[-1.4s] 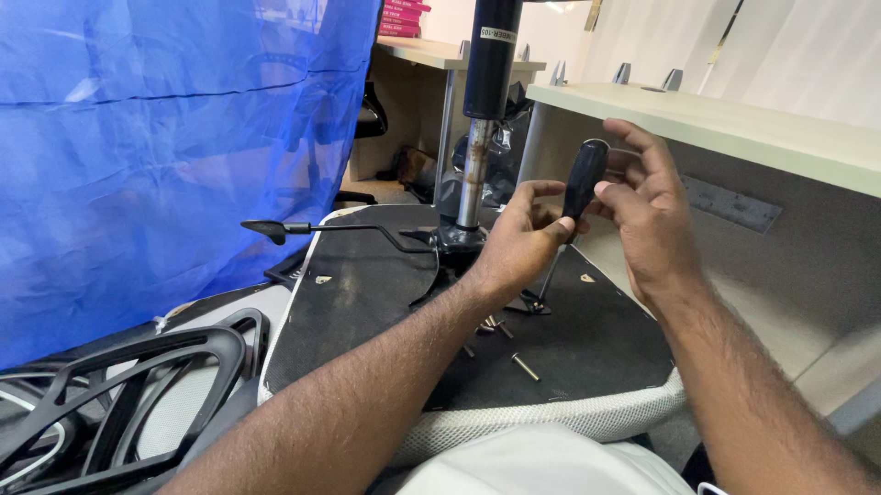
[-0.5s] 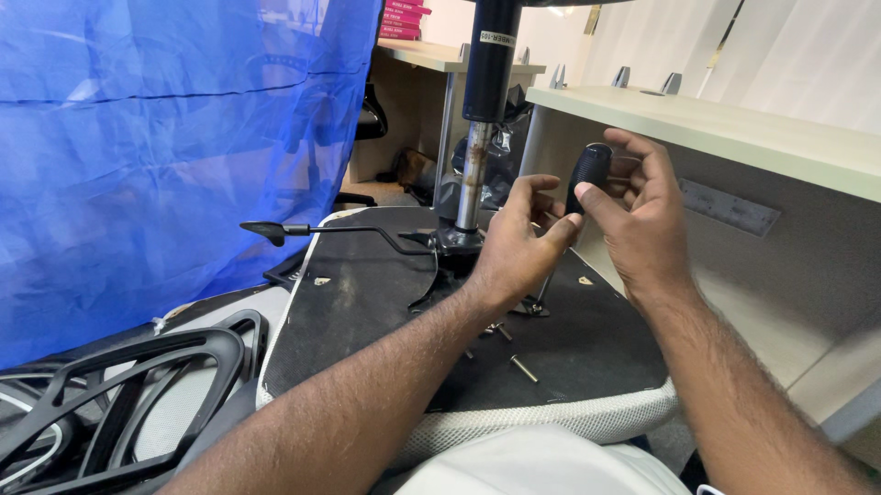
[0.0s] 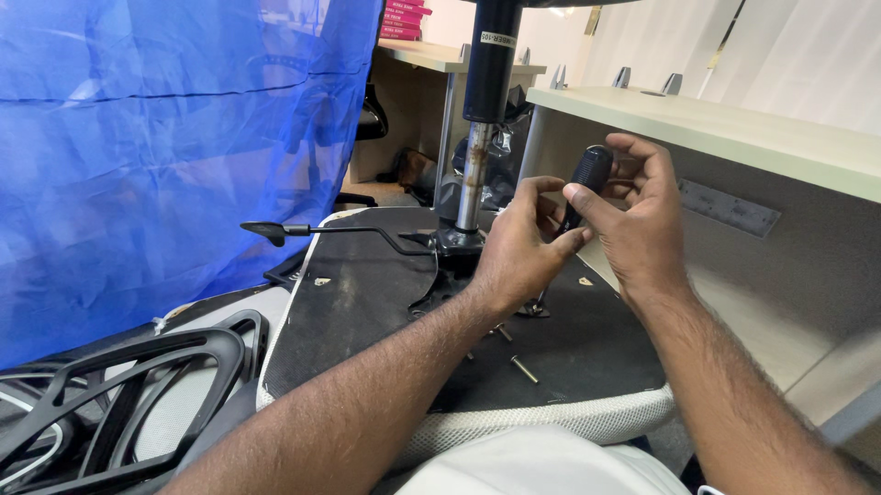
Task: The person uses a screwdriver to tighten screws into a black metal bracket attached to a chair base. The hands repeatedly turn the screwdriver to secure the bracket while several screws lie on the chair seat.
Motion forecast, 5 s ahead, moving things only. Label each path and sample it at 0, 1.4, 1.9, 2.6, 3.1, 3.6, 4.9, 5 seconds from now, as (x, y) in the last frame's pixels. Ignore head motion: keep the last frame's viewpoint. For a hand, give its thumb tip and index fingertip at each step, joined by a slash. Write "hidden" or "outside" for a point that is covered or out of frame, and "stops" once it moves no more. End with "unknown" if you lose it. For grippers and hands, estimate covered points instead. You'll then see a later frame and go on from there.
left hand: (590, 236)/(557, 186) (554, 218)/(553, 185) (553, 219)/(550, 185) (568, 230)/(544, 182) (583, 238)/(551, 181) (571, 234)/(539, 177) (551, 221)/(545, 176) (552, 220)/(545, 177)
right hand: (570, 193)/(609, 145) (601, 189)/(616, 122) (583, 193)/(587, 138) (566, 194)/(587, 144) (555, 191)/(584, 142) (557, 191)/(587, 145) (598, 191)/(612, 126) (592, 192)/(609, 122)

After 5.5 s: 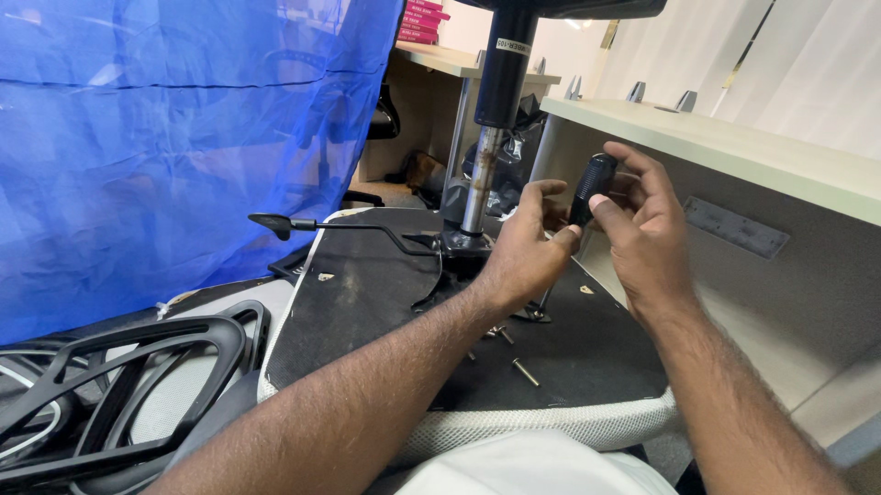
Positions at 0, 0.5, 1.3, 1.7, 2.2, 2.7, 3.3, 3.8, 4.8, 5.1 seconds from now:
black-handled screwdriver: (582, 208) (579, 219) (579, 210) (577, 207) (579, 207) (579, 208) (590, 200) (582, 201) (598, 212) (617, 215)
left hand: (574, 232)/(557, 188) (596, 244)/(565, 186) (584, 239)/(555, 183) (571, 232)/(556, 185) (567, 229)/(563, 187) (581, 233)/(564, 187) (585, 241)/(606, 166) (577, 239)/(582, 158) (583, 231)/(572, 187) (597, 233)/(591, 195)
right hand: (594, 203)/(609, 149) (581, 202)/(615, 155) (603, 189)/(647, 149) (620, 192)/(656, 152) (608, 203)/(630, 146) (592, 203)/(606, 150) (573, 200)/(610, 157) (573, 203)/(606, 159) (649, 181)/(689, 131) (652, 196)/(676, 135)

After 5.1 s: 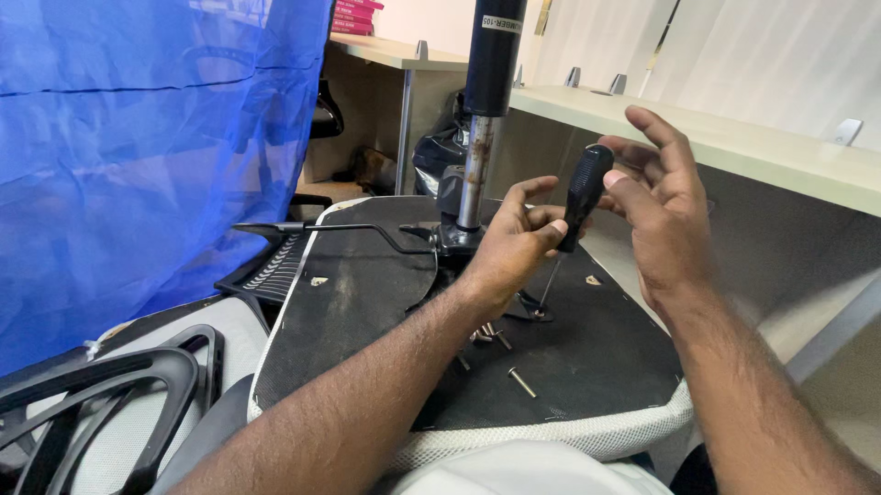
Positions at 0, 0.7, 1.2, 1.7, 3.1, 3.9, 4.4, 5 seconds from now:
black-handled screwdriver: (578, 202) (584, 200) (587, 188) (592, 191) (562, 209) (569, 209) (564, 200) (558, 200)
left hand: (559, 222)/(549, 182) (590, 223)/(568, 145) (581, 220)/(581, 128) (581, 215)/(583, 125) (539, 189)/(530, 170) (574, 231)/(559, 142) (567, 220)/(536, 155) (550, 212)/(534, 169)
right hand: (614, 180)/(634, 115) (594, 178)/(601, 133) (570, 179)/(595, 142) (569, 177)/(609, 142) (578, 185)/(576, 139) (558, 182)/(592, 144) (551, 188)/(584, 138) (624, 162)/(627, 127)

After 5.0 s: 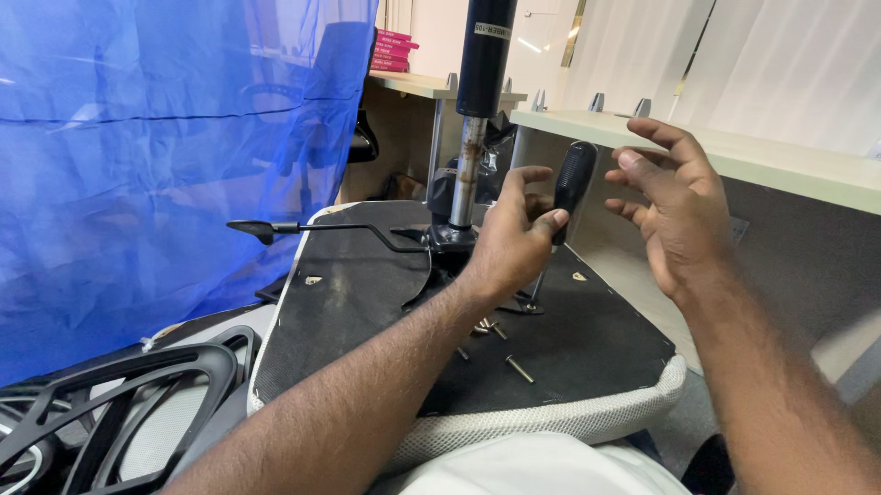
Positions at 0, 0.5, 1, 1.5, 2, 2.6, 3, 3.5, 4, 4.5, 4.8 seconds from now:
left hand: (558, 211)/(544, 172) (554, 211)/(550, 177) (561, 213)/(550, 173) (574, 222)/(565, 145) (567, 229)/(568, 145) (552, 215)/(542, 147) (552, 212)/(549, 152) (549, 208)/(547, 162) (561, 215)/(548, 166) (573, 231)/(550, 159) (568, 230)/(546, 161)
right hand: (626, 160)/(630, 129) (599, 174)/(591, 130) (577, 182)/(575, 139) (558, 182)/(564, 140) (553, 179)/(580, 145) (616, 159)/(618, 132) (602, 168)/(596, 137) (582, 188)/(571, 140) (567, 188)/(582, 142) (556, 180)/(602, 148) (550, 182)/(598, 151)

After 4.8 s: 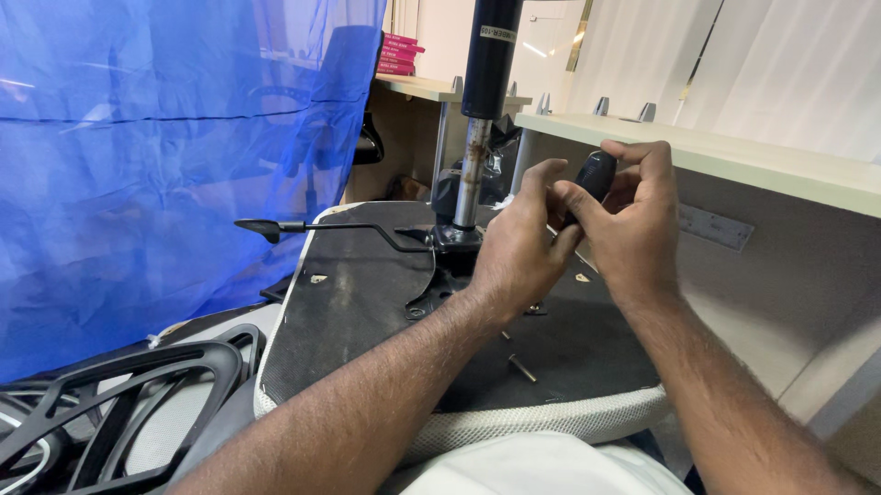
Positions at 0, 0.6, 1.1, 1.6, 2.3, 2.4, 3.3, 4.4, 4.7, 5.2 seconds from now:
black-handled screwdriver: (578, 205) (578, 203) (569, 204) (550, 212) (551, 210) (551, 209) (551, 209) (538, 199) (547, 200) (563, 209)
left hand: (577, 233)/(556, 163) (570, 219)/(556, 171) (559, 217)/(544, 175) (570, 238)/(535, 164) (559, 238)/(517, 173) (557, 236)/(519, 172) (542, 229)/(519, 178) (541, 228)/(515, 154) (556, 229)/(518, 158) (566, 234)/(531, 175)
right hand: (560, 185)/(609, 154) (614, 169)/(616, 134) (586, 185)/(570, 140) (545, 194)/(558, 146) (540, 189)/(573, 149) (551, 187)/(567, 146) (575, 186)/(549, 144) (522, 180)/(538, 143) (535, 184)/(553, 146) (590, 178)/(567, 146)

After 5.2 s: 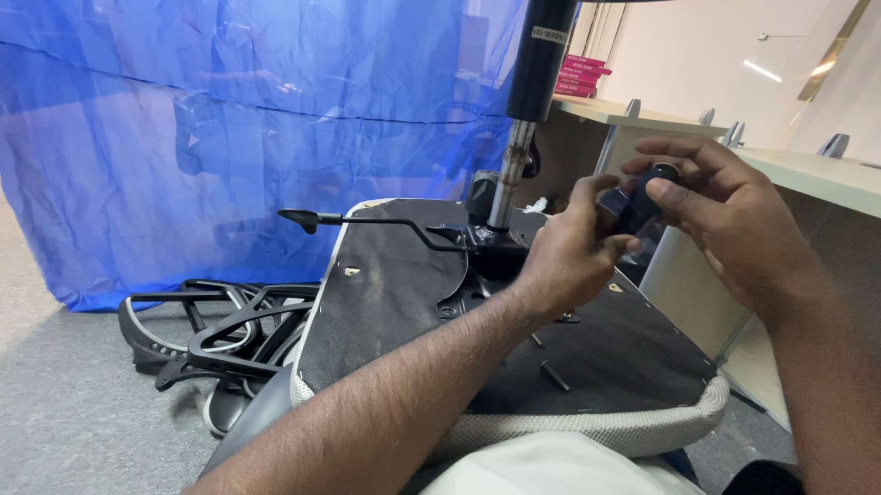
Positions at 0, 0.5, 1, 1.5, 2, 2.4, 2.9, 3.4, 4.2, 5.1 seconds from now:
black-handled screwdriver: (635, 216) (628, 209) (631, 211) (625, 209) (634, 213) (636, 216) (631, 209) (625, 215) (625, 206) (616, 203)
left hand: (636, 241)/(614, 181) (626, 231)/(609, 174) (617, 230)/(617, 187) (627, 233)/(607, 185) (636, 241)/(605, 176) (631, 243)/(609, 182) (616, 231)/(605, 184) (609, 230)/(605, 188) (608, 232)/(605, 185) (618, 228)/(604, 161)
right hand: (657, 187)/(645, 155) (660, 191)/(641, 157) (643, 196)/(651, 157) (622, 191)/(638, 159) (628, 187)/(668, 159) (614, 188)/(673, 159) (711, 163)/(712, 120) (659, 201)/(644, 155) (632, 205)/(646, 153) (597, 200)/(633, 152)

